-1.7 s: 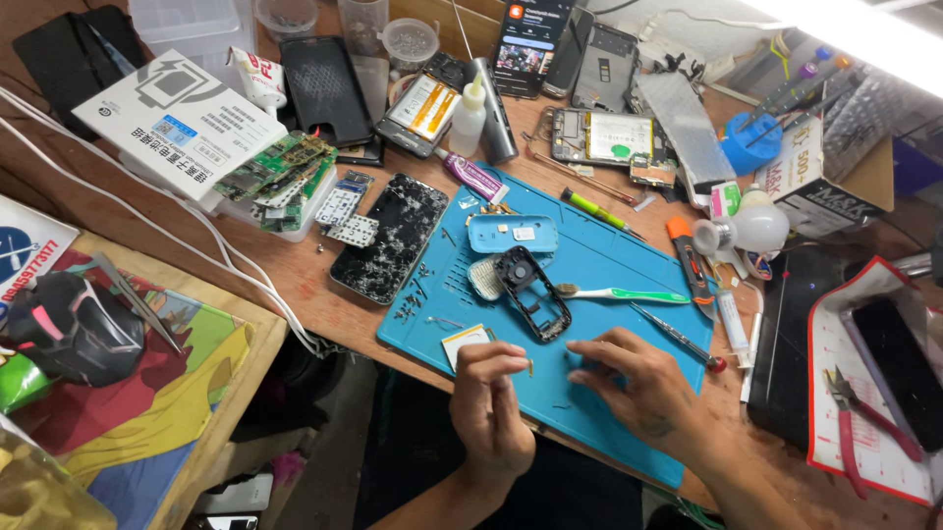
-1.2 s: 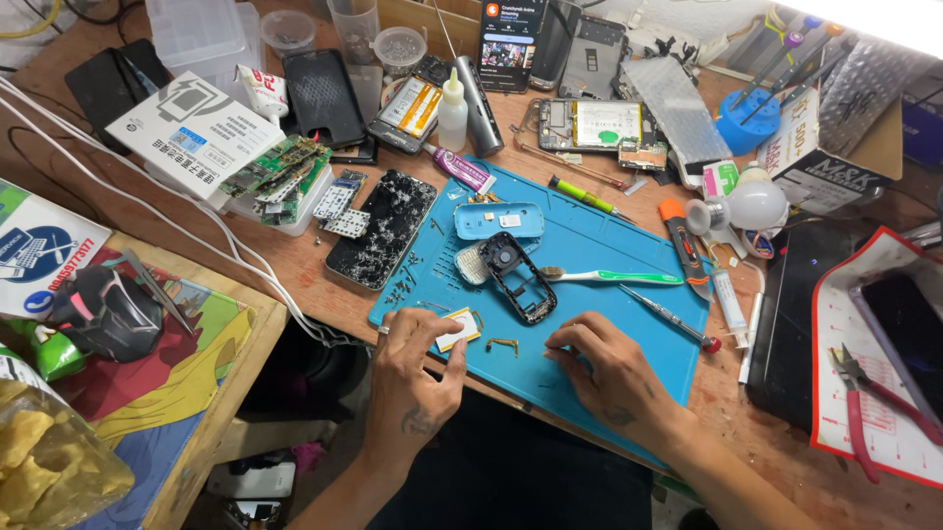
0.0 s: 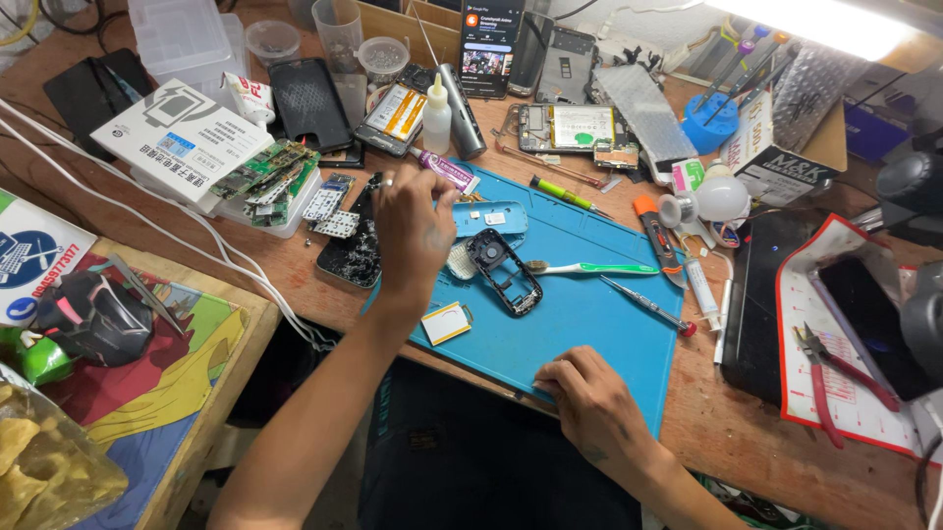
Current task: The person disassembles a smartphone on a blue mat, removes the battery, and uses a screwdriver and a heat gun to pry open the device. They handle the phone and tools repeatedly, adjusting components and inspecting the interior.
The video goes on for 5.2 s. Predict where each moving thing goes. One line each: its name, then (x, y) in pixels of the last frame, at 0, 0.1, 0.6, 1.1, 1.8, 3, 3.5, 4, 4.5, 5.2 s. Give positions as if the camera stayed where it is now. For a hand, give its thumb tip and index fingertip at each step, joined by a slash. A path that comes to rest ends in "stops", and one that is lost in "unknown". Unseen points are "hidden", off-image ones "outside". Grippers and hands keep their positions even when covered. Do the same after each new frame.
small LCD screen with white back: (445, 322) (445, 322) (445, 322) (445, 322) (444, 304) (467, 213) (466, 235) (467, 237) (467, 249) (464, 252)
black phone housing frame: (504, 272) (504, 272) (504, 272) (504, 272) (496, 245) (496, 204) (486, 217) (481, 224) (482, 235) (480, 238)
light blue phone cover: (489, 219) (489, 219) (489, 219) (489, 219) (489, 219) (500, 227) (497, 237) (498, 239) (499, 251) hidden
left hand: (457, 186)/(447, 189) (459, 184)/(450, 187) (487, 230)/(481, 228) (473, 260)/(462, 246) (444, 282)/(435, 275) (460, 186)/(451, 174) (426, 173)/(424, 170) (391, 170)/(395, 166) (404, 241)/(408, 227) (429, 225)/(432, 203)
right hand: (555, 378)/(548, 367) (558, 395)/(550, 386) (563, 354)/(554, 342) (531, 247)/(526, 235) (488, 261)/(509, 218) (495, 215)/(485, 170) (490, 237)/(477, 187) (487, 250)/(469, 195) (495, 251)/(475, 204) (442, 283)/(427, 269)

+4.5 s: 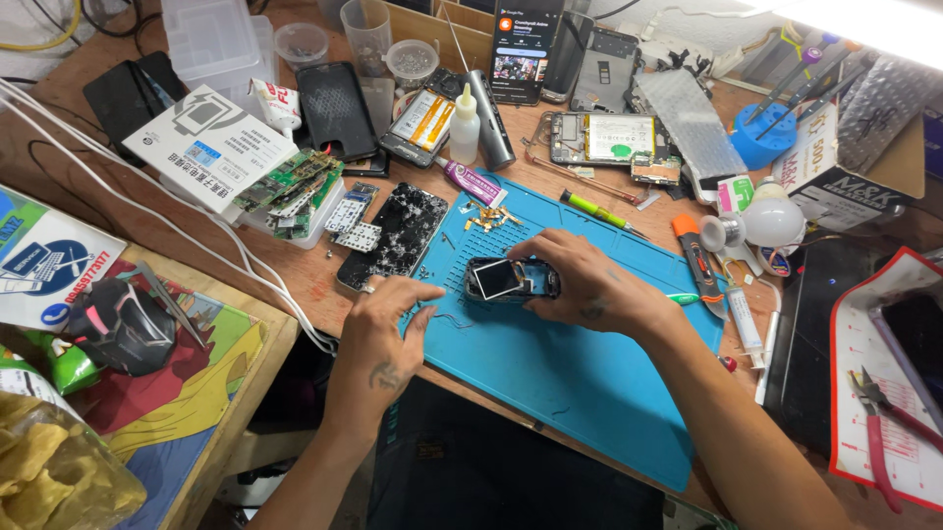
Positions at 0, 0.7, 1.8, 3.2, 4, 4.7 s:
black phone housing frame: (516, 280) (514, 284) (502, 289) (514, 289) (513, 288) (504, 295)
light blue phone cover: (530, 284) hidden hidden (523, 297) (522, 297) (514, 303)
left hand: (434, 305)/(439, 290) (462, 286)/(466, 263) (475, 272)/(479, 255) (475, 266)/(476, 268) (465, 278)/(480, 271) (426, 276)/(446, 264)
right hand: (533, 312)/(513, 259) (473, 344)/(457, 327) (521, 312)/(525, 305) (507, 342)/(493, 253) (500, 331)/(488, 267) (504, 328)/(477, 283)

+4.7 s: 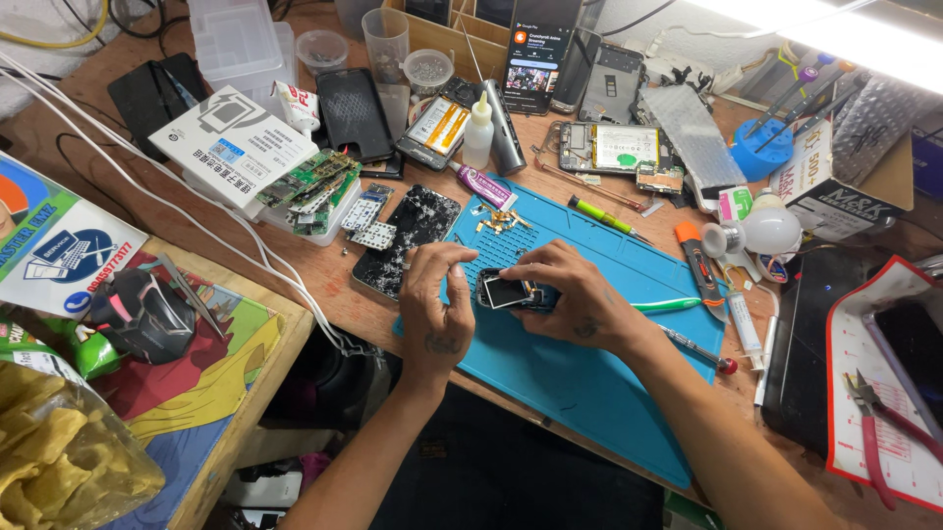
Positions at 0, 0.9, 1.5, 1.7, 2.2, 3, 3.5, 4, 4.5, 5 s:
small LCD screen with white back: (505, 291) (624, 282) outside outside hidden hidden hidden hidden hidden hidden
black phone housing frame: (520, 291) (637, 286) outside outside hidden hidden hidden hidden hidden hidden
light blue phone cover: (528, 302) (659, 303) outside outside hidden hidden hidden hidden hidden hidden
left hand: (456, 266)/(473, 255) (450, 273)/(468, 260) (478, 286)/(493, 272) (482, 293)/(495, 282) (485, 288)/(497, 273) (482, 273)/(497, 261) (484, 274)/(493, 262) (468, 260)/(477, 252) (476, 255)/(482, 246) (478, 252)/(483, 243)
right hand: (524, 320)/(501, 276) (628, 317)/(628, 258) outside outside (791, 520)/(819, 509) outside/(717, 522) unknown

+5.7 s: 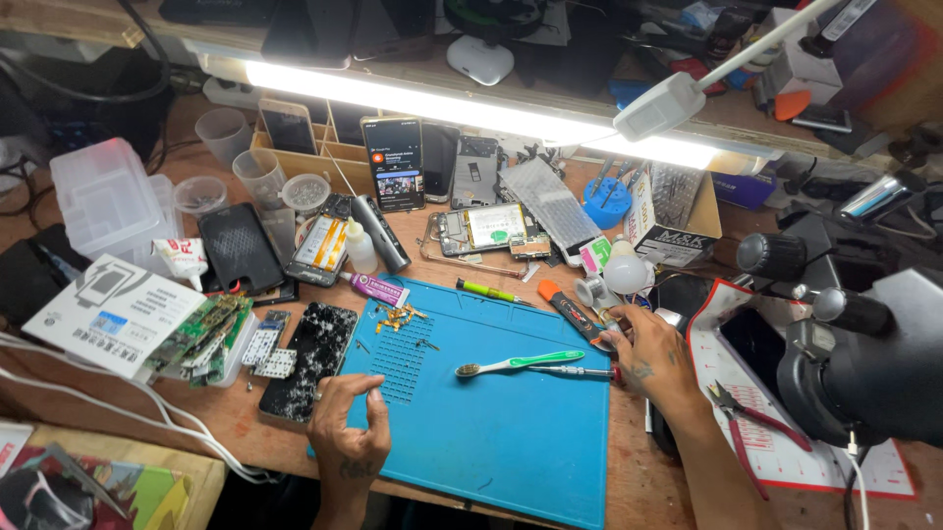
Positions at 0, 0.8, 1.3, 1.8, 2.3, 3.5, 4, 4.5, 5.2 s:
green and white toothbrush: (520, 362) (520, 362) (523, 347) (530, 330) stops
white keypad contact sheet: (276, 362) (276, 362) (276, 362) (276, 362) (284, 350) (258, 344) stops
left hand: (372, 390)/(378, 379) (378, 403)/(383, 391) (368, 407)/(374, 390) (300, 414)/(259, 398) (287, 368)/(271, 383) (298, 390)/(269, 384) (331, 404)/(265, 374) (337, 400)/(267, 367) (287, 379)/(292, 392)
right hand: (606, 334)/(617, 313) (585, 344)/(591, 334) (535, 363)/(535, 348) (546, 354)/(549, 338) stops

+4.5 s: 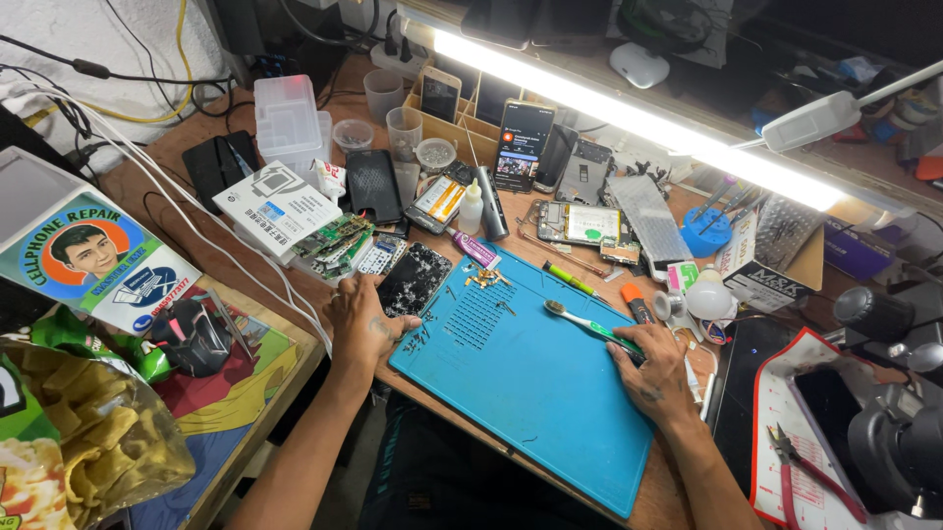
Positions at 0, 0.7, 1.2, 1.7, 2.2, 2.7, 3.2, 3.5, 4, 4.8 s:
cracked black smartphone: (410, 283) (419, 280) (520, 382) stops
left hand: (422, 325)/(376, 281) (398, 288)/(396, 302) (497, 372)/(491, 382) (503, 352)/(493, 349) (495, 291)/(487, 291) (501, 296)/(477, 269) (499, 303)/(482, 273) (501, 288)/(491, 260) (505, 278)/(498, 274) (482, 264)/(478, 259)

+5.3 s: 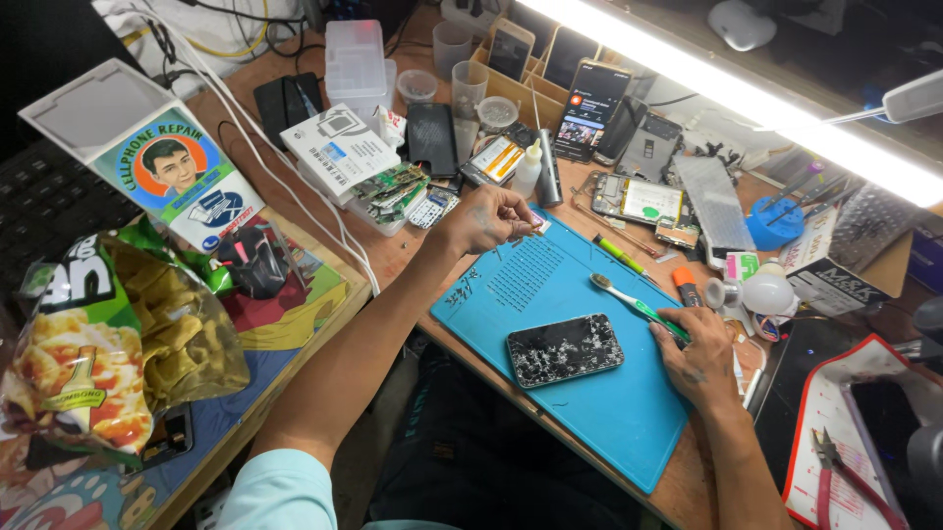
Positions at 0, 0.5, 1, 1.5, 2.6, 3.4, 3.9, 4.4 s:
bunch of gold flex cable scraps: (523, 225) (531, 222) (432, 298) hidden hidden hidden hidden hidden
left hand: (536, 230)/(536, 227) (536, 216)/(534, 219) (429, 307)/(429, 308) (377, 334)/(376, 334) (374, 290)/(370, 289) (393, 353)/(392, 350) (477, 273)/(468, 260) (480, 251)/(471, 253)
right hand: (654, 327)/(662, 313) (655, 325)/(662, 312) (655, 324)/(661, 312) (649, 321)/(656, 308) (635, 307)/(645, 296) (640, 314)/(648, 301) (642, 326)/(649, 311) (648, 325)/(655, 319)

